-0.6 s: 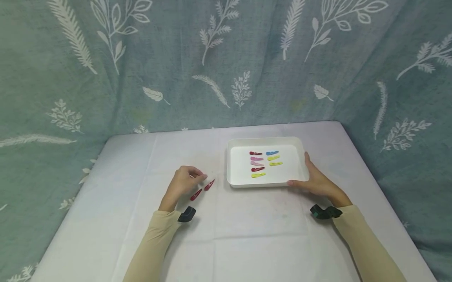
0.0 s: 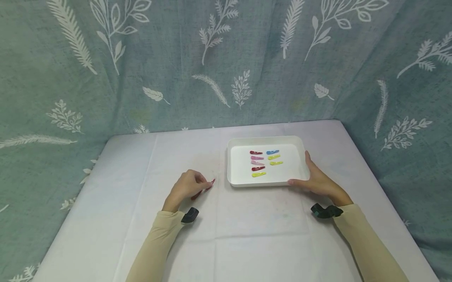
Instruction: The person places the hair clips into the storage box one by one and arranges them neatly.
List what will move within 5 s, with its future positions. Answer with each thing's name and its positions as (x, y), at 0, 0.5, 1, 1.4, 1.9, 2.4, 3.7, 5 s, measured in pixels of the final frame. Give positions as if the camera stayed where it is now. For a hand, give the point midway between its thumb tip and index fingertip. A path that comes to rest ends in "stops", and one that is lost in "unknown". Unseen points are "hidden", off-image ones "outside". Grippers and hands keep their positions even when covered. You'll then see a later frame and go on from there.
red hair clip: (210, 184) (211, 185) (211, 186) (211, 184) (213, 181) (215, 178) (248, 166) (269, 163)
left hand: (201, 185) (200, 188) (199, 188) (199, 184) (201, 180) (203, 177) (233, 165) (254, 161)

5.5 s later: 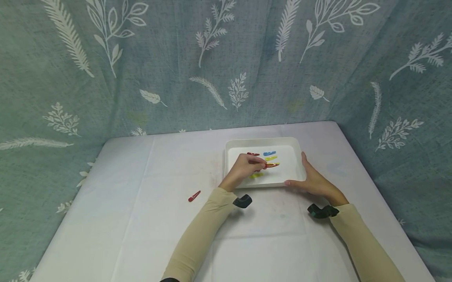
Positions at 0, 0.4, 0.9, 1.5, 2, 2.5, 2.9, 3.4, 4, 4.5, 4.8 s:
left hand: (257, 164) (258, 165) (259, 167) (260, 169) (260, 169) (260, 169) (260, 168) (250, 160) (222, 156) (201, 160) (187, 164)

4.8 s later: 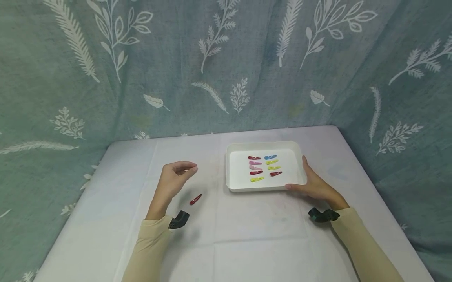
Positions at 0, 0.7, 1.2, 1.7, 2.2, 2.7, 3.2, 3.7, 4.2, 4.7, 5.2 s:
red hair clip: (196, 200) (196, 200) (196, 200) (197, 198) (197, 200) (197, 201) (198, 198) (200, 194) (203, 190) (211, 182) (225, 175)
left hand: (189, 167) (181, 189) (183, 196) (184, 201) (184, 203) (184, 203) (185, 198) (186, 194) (189, 190) (197, 182) (210, 175)

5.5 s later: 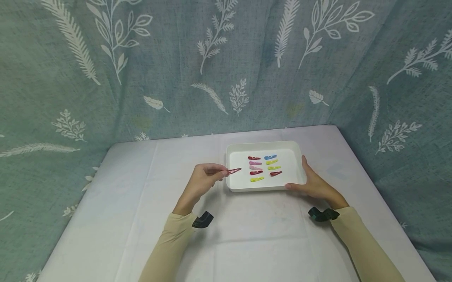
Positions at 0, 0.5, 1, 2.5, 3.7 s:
red hair clip: (234, 171) (247, 168) (259, 167) (276, 177) hidden
left hand: (219, 171) (232, 169) (245, 167) (262, 177) unknown

